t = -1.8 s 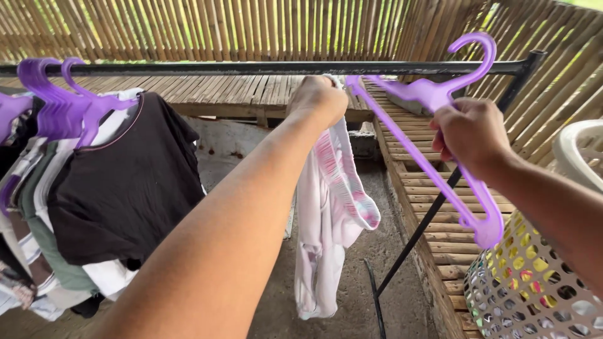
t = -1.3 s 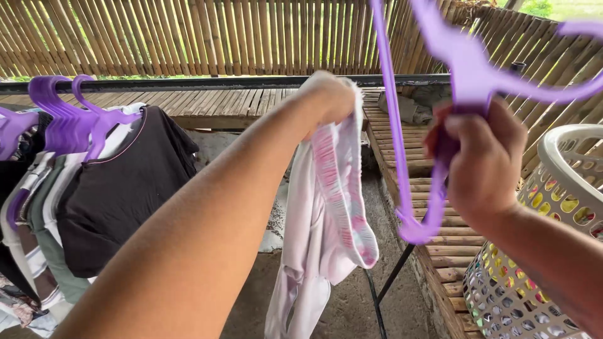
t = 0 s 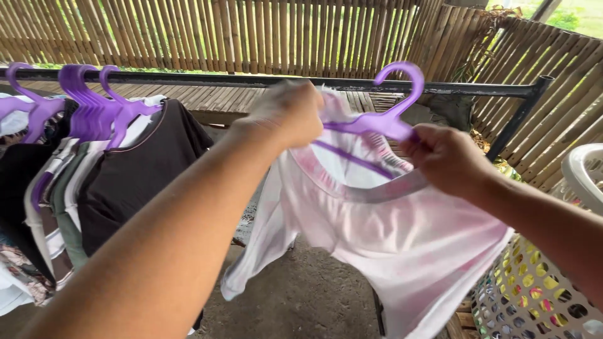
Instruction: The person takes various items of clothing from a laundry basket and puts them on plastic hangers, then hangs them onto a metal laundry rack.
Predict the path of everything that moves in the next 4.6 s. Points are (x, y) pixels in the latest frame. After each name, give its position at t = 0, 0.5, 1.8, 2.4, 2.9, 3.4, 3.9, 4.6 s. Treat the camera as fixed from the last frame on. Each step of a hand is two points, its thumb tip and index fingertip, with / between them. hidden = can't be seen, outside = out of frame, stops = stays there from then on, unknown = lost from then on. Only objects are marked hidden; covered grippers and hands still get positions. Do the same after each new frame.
pink and white tie-dye pants: (372, 226) (394, 222) (331, 237) (125, 319) outside outside outside outside
purple plastic hanger: (382, 125) (395, 113) (279, 122) (9, 165) outside outside outside outside
left hand: (305, 122)/(318, 119) (373, 131)/(359, 114) (210, 90)/(200, 109) outside outside outside outside outside
right hand: (404, 147)/(404, 149) (420, 139)/(421, 145) (314, 142)/(309, 141) (82, 178)/(84, 178) outside outside outside outside

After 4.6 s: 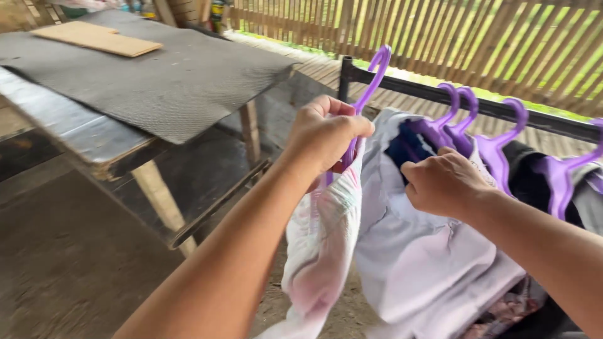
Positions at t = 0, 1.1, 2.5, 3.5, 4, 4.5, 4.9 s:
pink and white tie-dye pants: (322, 254) (356, 202) (371, 155) (371, 155) hidden hidden hidden
purple plastic hanger: (352, 132) (385, 98) (385, 100) hidden hidden hidden hidden
pale blue-white garment on a purple hanger: (391, 221) (407, 203) (503, 275) hidden hidden hidden hidden
pale lavender garment on a purple hanger: (448, 268) (447, 245) (439, 246) hidden hidden hidden hidden
left hand: (368, 125)/(354, 117) (396, 108)/(389, 90) (528, 70)/(498, 45) outside unknown
right hand: (411, 185)/(421, 186) (420, 154)/(428, 134) (571, 92)/(581, 72) outside unknown

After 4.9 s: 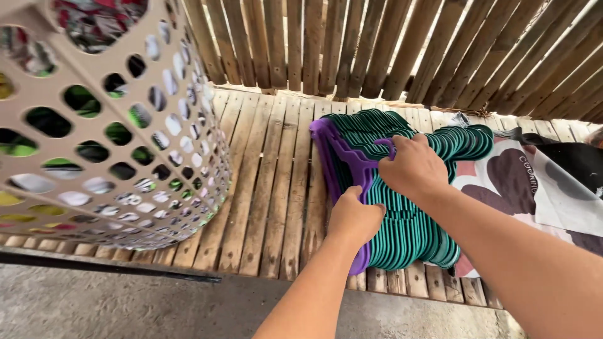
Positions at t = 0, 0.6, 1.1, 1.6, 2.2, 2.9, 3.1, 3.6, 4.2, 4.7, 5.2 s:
purple plastic hanger: (360, 168) (354, 171) (309, 249) outside hidden hidden hidden hidden hidden hidden hidden
left hand: (379, 208)/(355, 186) (380, 223)/(354, 204) (264, 207)/(248, 192) outside unknown
right hand: (391, 160)/(396, 138) (374, 148)/(384, 142) (281, 207)/(279, 207) unknown

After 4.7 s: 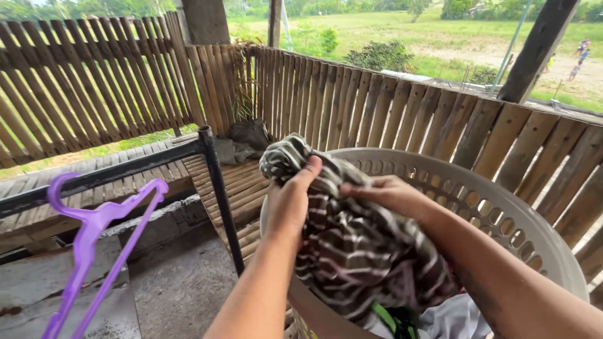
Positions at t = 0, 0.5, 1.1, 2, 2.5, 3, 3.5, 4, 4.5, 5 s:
purple plastic hanger: (94, 223) (94, 223) (94, 223) (94, 223) (94, 223) (94, 223) (94, 223) (94, 223) (104, 204) (104, 190)
olive and white striped T-shirt: (358, 240) (284, 224) outside outside outside outside outside outside outside outside
left hand: (310, 156)/(310, 167) (236, 177)/(251, 171) outside outside outside outside outside outside outside outside
right hand: (342, 194)/(341, 210) (331, 202)/(304, 205) (62, 163)/(51, 166) outside outside outside outside (35, 261)/(45, 259) (107, 225)/(114, 194) (105, 208)/(111, 203)

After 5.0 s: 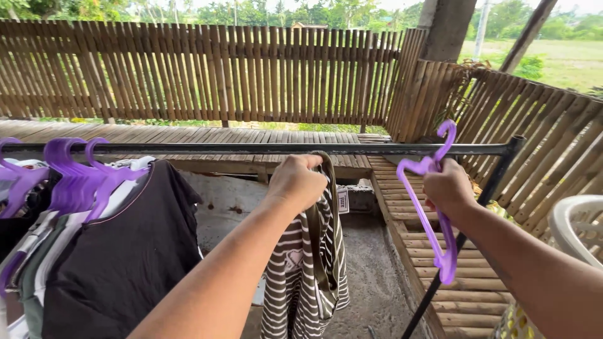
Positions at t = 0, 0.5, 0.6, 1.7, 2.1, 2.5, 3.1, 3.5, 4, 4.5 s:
purple plastic hanger: (432, 168) (424, 160) (441, 163) (351, 168) (349, 163) (354, 148) (343, 135) (339, 133) (337, 154) (365, 150)
olive and white striped T-shirt: (306, 264) (315, 258) (316, 251) (335, 269) (359, 287) (336, 279) (323, 272) (327, 276) (313, 277) (340, 277)
left hand: (312, 180)/(319, 158) (330, 157)/(343, 151) (334, 152)/(348, 147) (225, 158)/(234, 160) (301, 170)/(301, 157) (315, 163)/(304, 160) (311, 150)/(300, 143) (305, 154)/(294, 141) (303, 174)/(293, 159) (323, 166)/(312, 152)
right hand: (429, 180)/(430, 178) (435, 162)/(426, 175) (440, 168)/(433, 180) (371, 181)/(371, 183) (368, 174)/(369, 182) (413, 179)/(406, 181) (409, 158)/(402, 161) (412, 162)/(407, 168) (421, 151)/(413, 159) (410, 180)/(404, 185)

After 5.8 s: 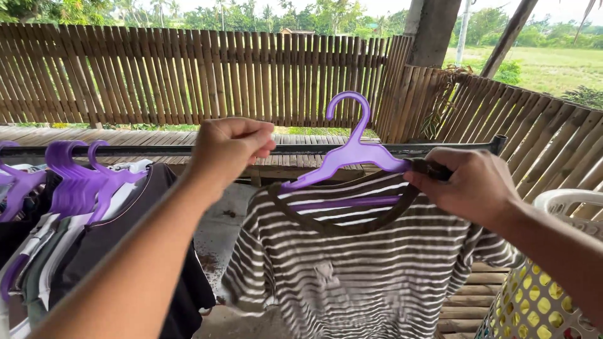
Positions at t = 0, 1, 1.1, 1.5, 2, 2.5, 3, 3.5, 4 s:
purple plastic hanger: (356, 153) (195, 162) (185, 163) (156, 167) (165, 171) (170, 174) hidden hidden hidden
olive and white striped T-shirt: (363, 273) (202, 263) (193, 262) (153, 263) (159, 263) (177, 227) hidden hidden hidden
left hand: (267, 136)/(271, 136) (202, 159)/(209, 169) (192, 157)/(202, 165) (161, 174)/(170, 164) (169, 174)/(170, 168) (234, 199)/(228, 192) (453, 327)/(436, 330) outside outside
right hand: (406, 177)/(425, 178) (203, 170)/(200, 168) (190, 169)/(189, 166) (167, 182)/(155, 167) (175, 187)/(170, 164) (262, 195)/(263, 189) outside outside outside

